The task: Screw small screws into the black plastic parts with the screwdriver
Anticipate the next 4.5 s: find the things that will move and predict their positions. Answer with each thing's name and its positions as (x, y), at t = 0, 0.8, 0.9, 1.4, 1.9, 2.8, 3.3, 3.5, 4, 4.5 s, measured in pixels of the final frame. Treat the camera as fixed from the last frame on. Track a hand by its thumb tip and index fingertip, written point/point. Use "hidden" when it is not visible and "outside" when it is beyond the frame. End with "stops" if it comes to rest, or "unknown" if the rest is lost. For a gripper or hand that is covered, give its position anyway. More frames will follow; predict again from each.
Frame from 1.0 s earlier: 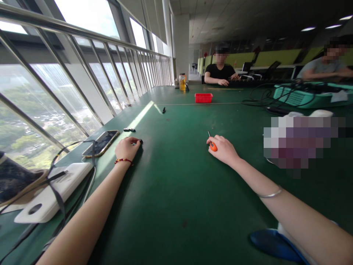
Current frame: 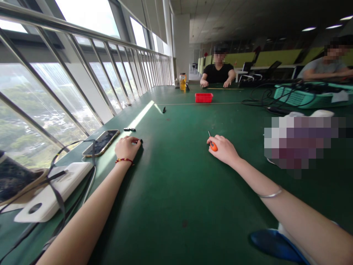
small black plastic part: (140, 141) (165, 144) (173, 144) (193, 146) stops
left hand: (140, 140)/(139, 141) (165, 145)/(165, 145) (173, 145)/(173, 145) (193, 147)/(193, 147) stops
right hand: (211, 148)/(208, 145) (209, 147)/(206, 145) (209, 147)/(206, 145) (207, 143)/(208, 140) (207, 146)/(211, 150) (205, 144)/(210, 142) (203, 146)/(206, 142) (205, 146)/(209, 137) stops

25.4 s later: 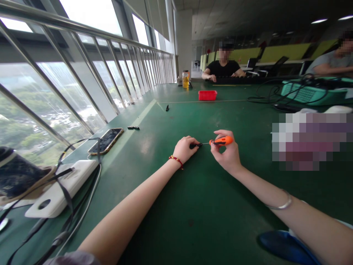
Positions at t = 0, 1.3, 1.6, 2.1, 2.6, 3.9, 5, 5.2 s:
orange and black screwdriver: (219, 141) (219, 141) (221, 145) (219, 145) (220, 143) (220, 146) (221, 151) (221, 151)
right hand: (211, 144)/(214, 136) (211, 144)/(214, 136) (210, 144)/(212, 138) (209, 143)/(212, 138) (210, 143)/(213, 137) (209, 145)/(211, 139) (209, 147)/(210, 149) (209, 148)/(210, 150)

